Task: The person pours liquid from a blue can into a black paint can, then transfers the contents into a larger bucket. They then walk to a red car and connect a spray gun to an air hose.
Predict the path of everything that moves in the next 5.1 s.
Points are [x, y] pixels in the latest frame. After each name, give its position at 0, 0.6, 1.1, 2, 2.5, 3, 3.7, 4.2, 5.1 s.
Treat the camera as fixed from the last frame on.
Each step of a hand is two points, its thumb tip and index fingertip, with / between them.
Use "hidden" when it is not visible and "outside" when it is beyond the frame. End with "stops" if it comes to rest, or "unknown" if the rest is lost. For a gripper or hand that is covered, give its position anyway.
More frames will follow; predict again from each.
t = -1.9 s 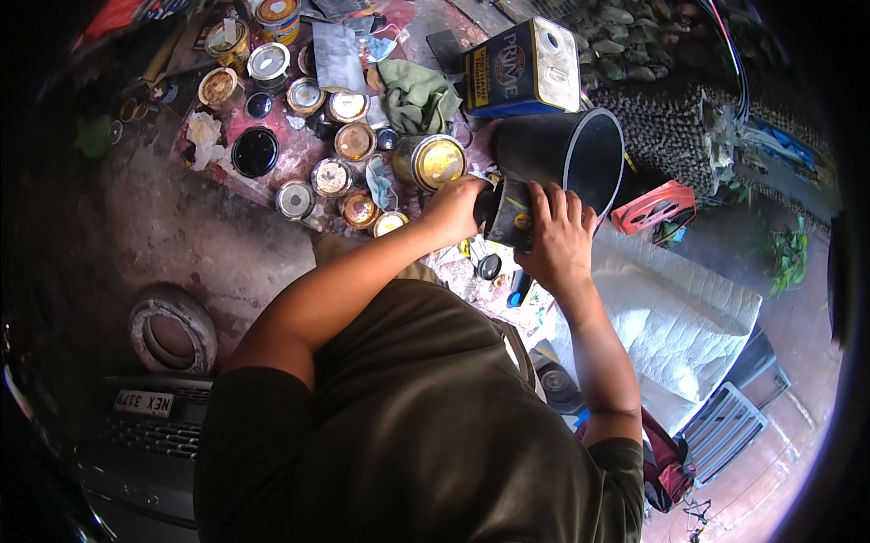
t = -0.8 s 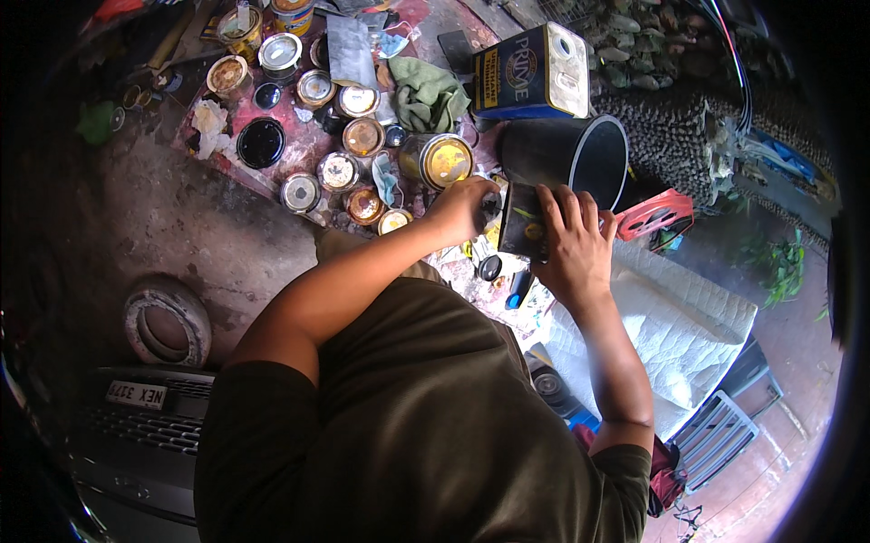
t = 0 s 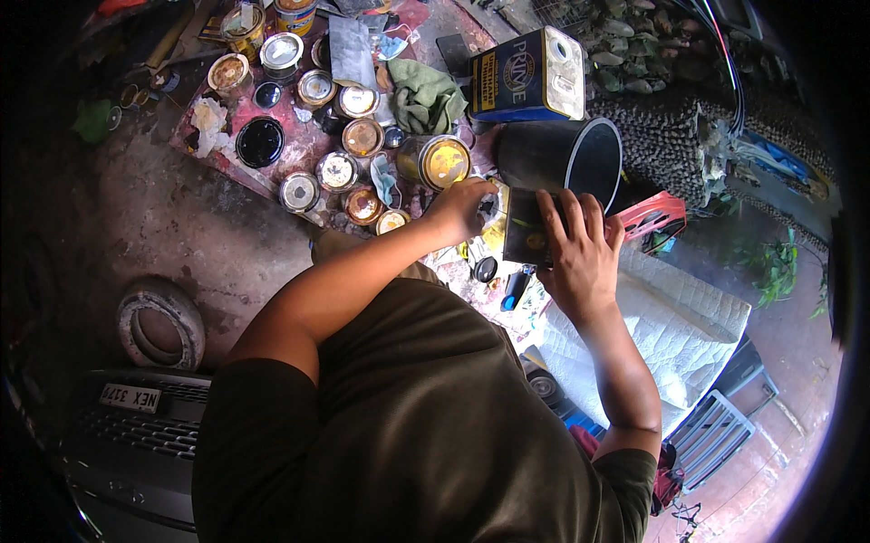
black paint can: [530, 227] [534, 232] [535, 233] [533, 228] [533, 229] [530, 230] [502, 267] [472, 285] [456, 289]
left hand: [479, 214]/[495, 192] [480, 213]/[495, 191] [480, 213]/[495, 190] [479, 213]/[498, 192] [479, 213]/[497, 191] [477, 212]/[493, 189] [457, 228]/[471, 201] [447, 230]/[458, 199] [459, 231]/[457, 182]
right hand: [553, 260]/[544, 192] [561, 264]/[550, 196] [563, 263]/[553, 198] [558, 252]/[548, 194] [559, 253]/[551, 196] [541, 267]/[554, 201] [476, 302]/[523, 252] [452, 313]/[496, 269] [436, 304]/[480, 280]

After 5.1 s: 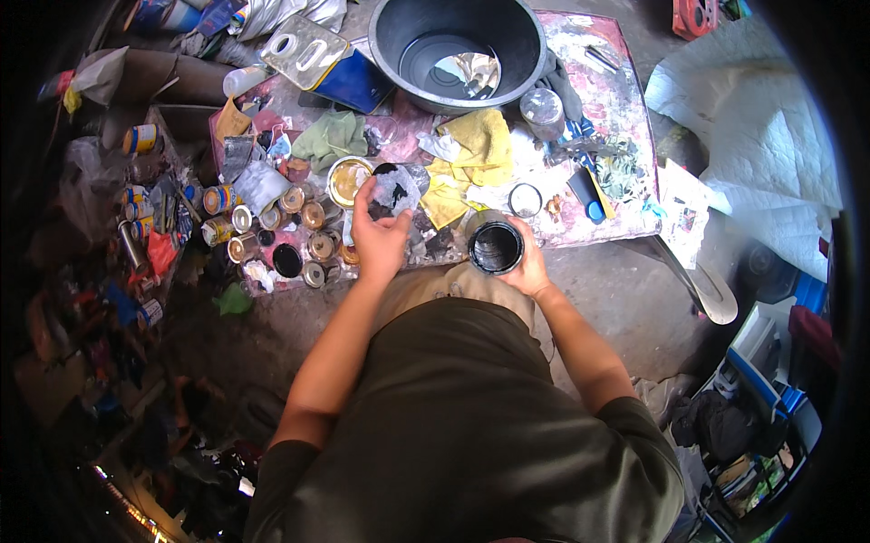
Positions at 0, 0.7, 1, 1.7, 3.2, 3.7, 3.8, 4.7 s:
black paint can: [493, 243] [494, 241] [494, 241] [492, 247] [366, 284] [266, 319] [251, 315] [190, 309]
blue rectangular thinner can: [326, 65] [326, 65] [326, 65] [326, 65] [326, 65] [326, 50] [325, 51] [123, 251]
left hand: [409, 211]/[373, 180] [416, 210]/[379, 181] [417, 213]/[374, 188] [348, 240]/[362, 218] [412, 307]/[355, 285] [286, 318]/[231, 341] [268, 316]/[216, 335] [229, 328]/[170, 326]
right hand: [487, 269]/[509, 218] [491, 267]/[508, 215] [491, 268]/[508, 215] [493, 272]/[502, 219] [412, 247]/[382, 177] [327, 70]/[364, 6] [331, 63]/outside [179, 232]/[84, 256]

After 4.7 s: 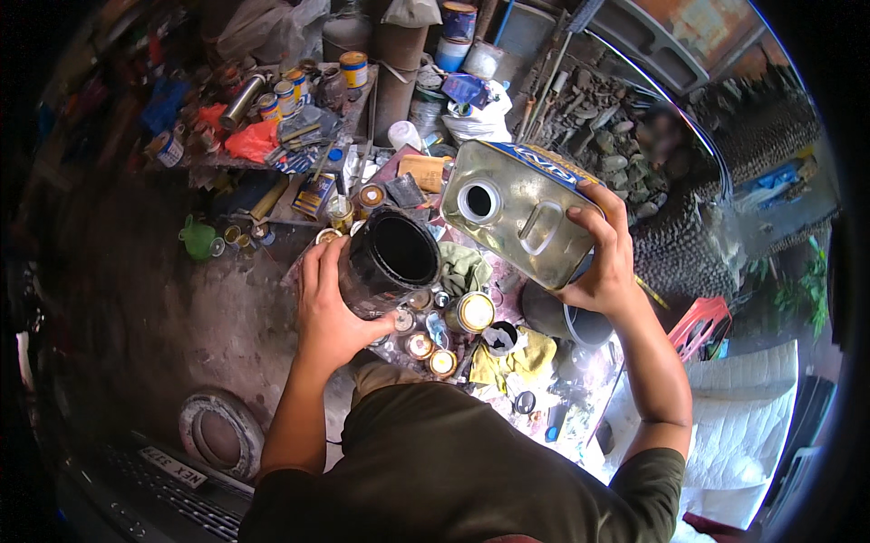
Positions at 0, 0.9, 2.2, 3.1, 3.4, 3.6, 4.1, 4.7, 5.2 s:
black paint can: [389, 261] [387, 281] [404, 311] [417, 344] [418, 346] [419, 345] [424, 344] [427, 337] [363, 308]
blue rectangular thinner can: [521, 212] [494, 200] [523, 236] [510, 257] [500, 251] [498, 248] [504, 242] [499, 259] [517, 216]
left hand: [385, 310]/[346, 237] [389, 332]/[343, 258] [399, 345]/[380, 272] [389, 380]/[420, 321] [387, 382]/[421, 323] [389, 382]/[421, 316] [395, 380]/[426, 315] [403, 379]/[422, 304] [366, 331]/[326, 273]
right hand: [548, 268]/[573, 207] [538, 267]/[524, 243] [553, 298]/[579, 226] [549, 310]/[538, 286] [538, 302]/[528, 292] [537, 300]/[525, 292] [537, 299]/[523, 299] [542, 315]/[547, 272] [526, 222]/[562, 192]

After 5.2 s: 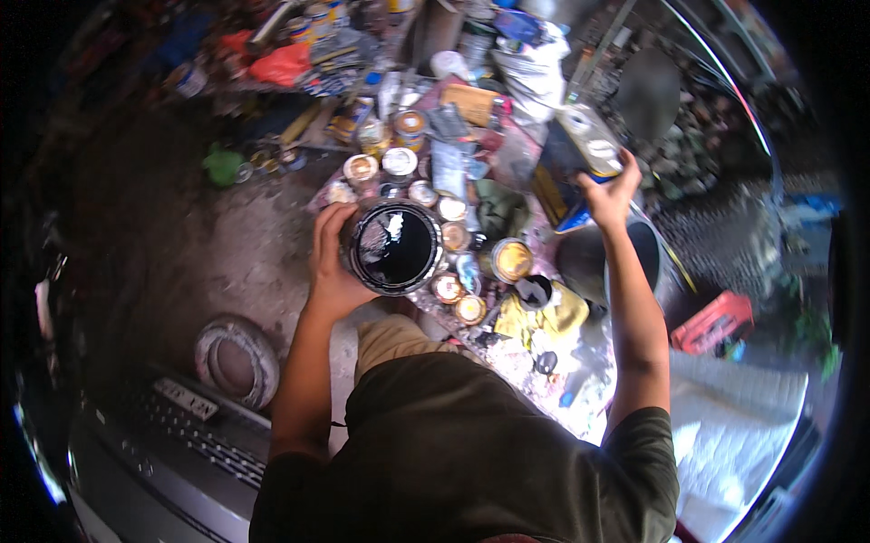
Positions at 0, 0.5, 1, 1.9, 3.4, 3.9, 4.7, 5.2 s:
black paint can: [393, 247] [345, 295] [411, 368] [373, 464] [489, 427] [545, 363] [440, 395] [399, 421]
blue rectangular thinner can: [576, 166] [573, 184] [574, 178] hidden [581, 195] stops
left hand: [394, 272]/[352, 205] [374, 306]/[304, 268] [447, 400]/[368, 364] [418, 486]/[355, 492] [336, 442]/[344, 437] [381, 409]/[350, 363] [365, 471]/[321, 334] [314, 483]/[285, 360]
right hand: [581, 174]/[624, 150] [563, 187]/[611, 192] [573, 171]/[621, 173] [405, 444]/[358, 429] [466, 435]/[527, 410] [488, 414]/[554, 331] [429, 459]/[471, 342] [403, 482]/[407, 394]

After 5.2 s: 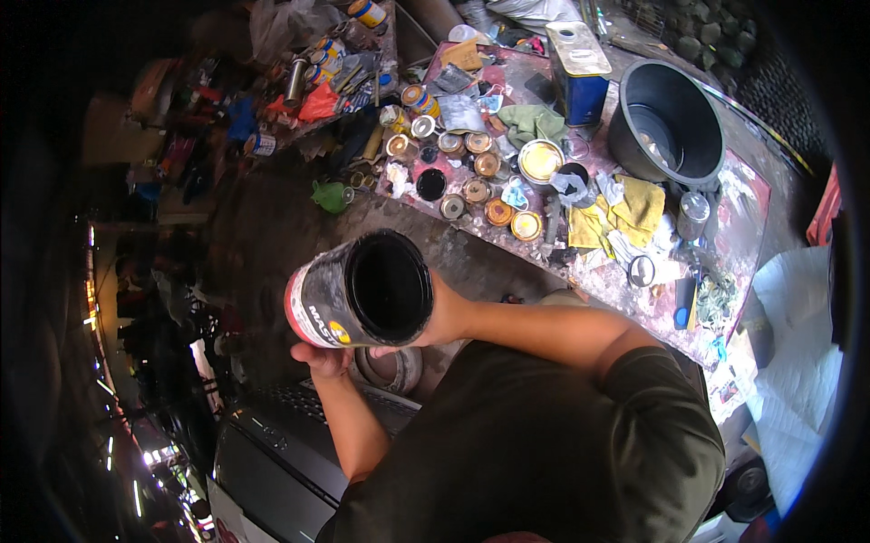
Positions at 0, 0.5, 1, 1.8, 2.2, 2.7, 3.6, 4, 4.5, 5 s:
black paint can: [359, 291] [372, 311] [405, 276] [461, 238] [494, 263] [521, 233] [574, 211] [535, 110] [318, 161] [283, 175]
left hand: [307, 356]/[316, 279] [318, 352]/[342, 287] [340, 312]/[374, 283] [350, 303]/[374, 283] [365, 289]/[387, 272] [367, 285]/[392, 268] [442, 238]/[452, 227] [481, 188]/[420, 127] [325, 173]/[229, 172] [296, 205]/[211, 184]
right hand: [381, 363]/[364, 266] [388, 373]/[359, 267] [418, 332]/[403, 260] [473, 291]/[479, 205] [502, 315]/[499, 225] [521, 287]/[538, 198] [589, 241]/[600, 157] [540, 161]/[547, 22] [370, 190]/[321, 71] [391, 211]/[352, 113]

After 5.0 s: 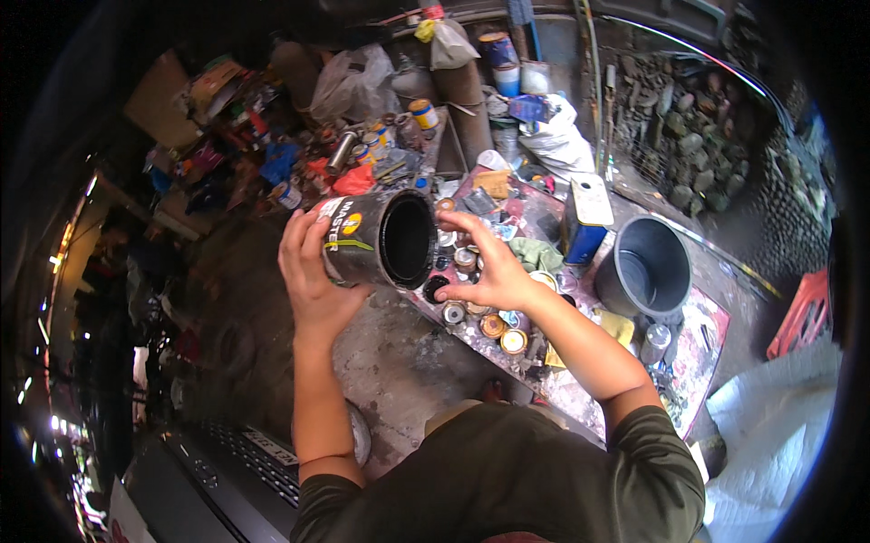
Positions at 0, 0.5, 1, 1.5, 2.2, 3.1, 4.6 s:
black paint can: [377, 239] [380, 275] [382, 305] [388, 300] hidden [406, 351] [374, 303]
left hand: [367, 267]/[324, 217] [356, 318]/[339, 253] [361, 344]/[346, 280] [372, 332]/[362, 277] unknown
right hand: [441, 299]/[443, 215] [460, 315]/[466, 249] [468, 320]/[475, 259] [478, 331]/[484, 274] [485, 347]/[487, 292] [481, 361]/[482, 311] [478, 346]/[473, 290]

